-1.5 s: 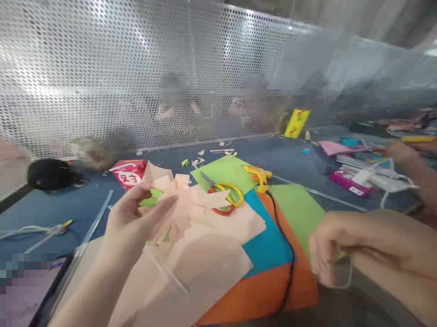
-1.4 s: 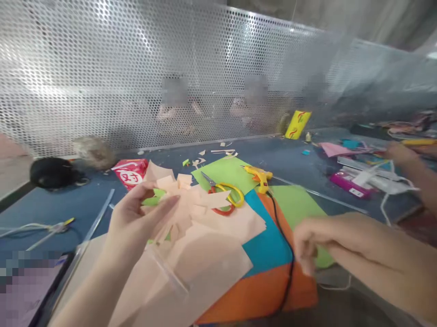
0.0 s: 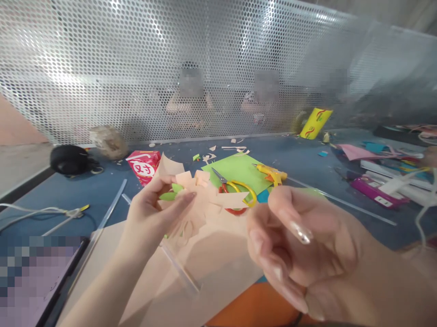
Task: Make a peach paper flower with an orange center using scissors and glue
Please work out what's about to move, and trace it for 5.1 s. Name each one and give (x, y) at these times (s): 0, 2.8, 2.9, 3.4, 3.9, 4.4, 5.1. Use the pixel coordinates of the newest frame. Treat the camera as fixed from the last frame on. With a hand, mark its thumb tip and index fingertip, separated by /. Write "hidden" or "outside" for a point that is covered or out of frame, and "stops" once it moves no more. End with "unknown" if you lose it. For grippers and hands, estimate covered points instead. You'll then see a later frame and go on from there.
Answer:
peach paper flower: (201, 200) (203, 209) (207, 210) (206, 187) (209, 200) (210, 196) (209, 194)
left hand: (197, 192)/(185, 185) (195, 191)/(192, 189) (204, 197)/(199, 193) (191, 187)/(190, 180) (192, 185)/(193, 187) (193, 188)/(189, 185) (199, 198)/(191, 190)
right hand: (294, 238)/(310, 239) (252, 164)/(239, 147) (218, 198)/(218, 191) (218, 186)/(224, 188) (222, 183)/(229, 193) (223, 180)/(222, 185) (223, 184)/(225, 189)

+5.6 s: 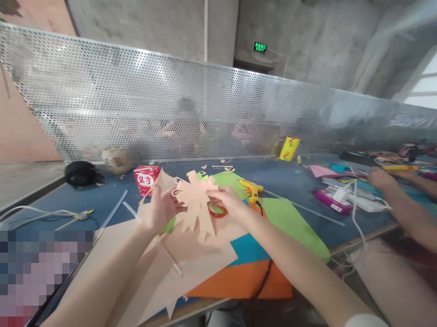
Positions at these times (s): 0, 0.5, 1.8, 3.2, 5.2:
peach paper flower: (195, 200) (200, 201) (227, 204) (223, 201) (223, 201)
red and yellow scissors: (217, 208) (217, 208) (217, 208) hidden (230, 185)
peach paper sheet with cut edges: (164, 182) (164, 182) (159, 177) (186, 187) (149, 171)
left hand: (172, 183)/(183, 193) (196, 199)/(189, 202) (145, 175)/(143, 175) (178, 189)/(172, 180) (150, 177)/(140, 173)
right hand: (205, 193)/(207, 196) (208, 190)/(215, 196) (222, 188)/(223, 184) (212, 189)/(207, 190) (227, 184)/(230, 179)

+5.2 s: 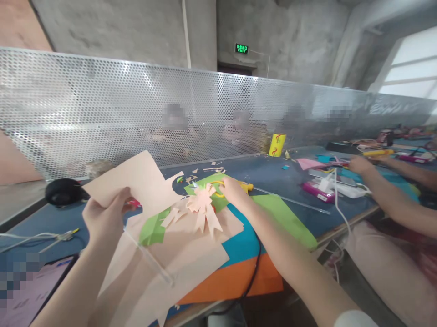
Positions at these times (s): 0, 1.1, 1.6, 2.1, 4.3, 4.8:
red and yellow scissors: (218, 188) (197, 173) (194, 174) (191, 176) (205, 196) (202, 209)
peach paper sheet with cut edges: (133, 183) (194, 218) (197, 221) (191, 204) (101, 190) (105, 192)
left hand: (134, 190)/(124, 187) (186, 208)/(187, 210) (185, 202)/(183, 202) (178, 194)/(176, 194) (133, 186)/(132, 204) unknown
right hand: (217, 187)/(219, 182) (218, 169)/(216, 175) unknown

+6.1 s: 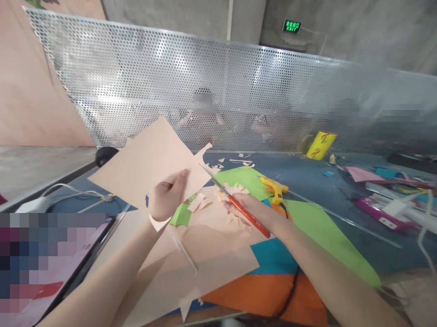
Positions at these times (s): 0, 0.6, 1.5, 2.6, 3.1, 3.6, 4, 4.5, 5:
peach paper sheet with cut edges: (152, 165) (152, 164) (162, 168) (166, 167) (173, 168) (175, 169) (175, 168) (179, 170) (183, 172)
left hand: (186, 171)/(182, 198) (186, 171)/(184, 195) (193, 176)/(186, 201) (187, 172)/(179, 197) (193, 176)/(185, 204) (200, 180)/(190, 206) (201, 180)/(190, 207) (204, 181)/(191, 211) (208, 183)/(190, 213)

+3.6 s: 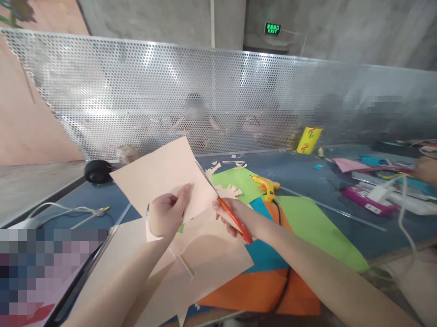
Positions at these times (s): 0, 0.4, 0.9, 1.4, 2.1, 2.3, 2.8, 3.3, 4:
red and yellow scissors: (220, 200) (220, 200) (222, 198) (223, 195) (224, 193) stops
peach paper sheet with cut edges: (164, 178) (163, 177) (167, 178) (171, 180) (177, 183) (180, 184) (179, 184) (180, 182) (182, 185)
left hand: (190, 186)/(181, 213) (190, 186)/(181, 214) (194, 187)/(182, 218) (197, 189)/(180, 220) (205, 194)/(185, 223) (205, 196)/(185, 226) stops
right hand: (208, 206)/(218, 216) (208, 205)/(220, 215) (208, 206)/(221, 212) (208, 204)/(222, 210) (211, 201)/(221, 208) (211, 199)/(218, 208) (211, 199)/(214, 206) (211, 199)/(218, 209) (213, 197)/(216, 206)

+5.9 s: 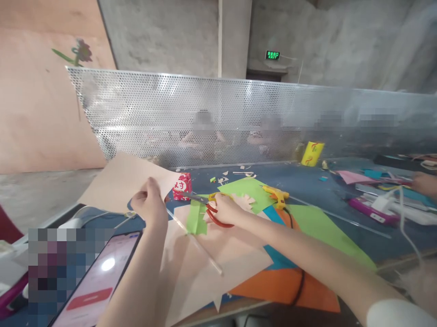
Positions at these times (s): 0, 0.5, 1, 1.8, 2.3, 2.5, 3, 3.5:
red and yellow scissors: (207, 203) (209, 209) (219, 187) (242, 158) (244, 199) (247, 207) (250, 208) (250, 210)
peach paper sheet with cut edges: hidden (126, 182) (128, 181) (179, 181) (172, 179) (167, 180) (174, 178) (174, 178)
bunch of small peach paper scraps: hidden hidden (211, 189) (229, 172) stops
right hand: (205, 219)/(214, 206) (216, 210)/(215, 210) (214, 192)/(217, 191) (237, 160)/(238, 160) (233, 209)/(242, 209) (239, 215)/(248, 218) (241, 216)/(252, 220) (242, 217)/(251, 222)

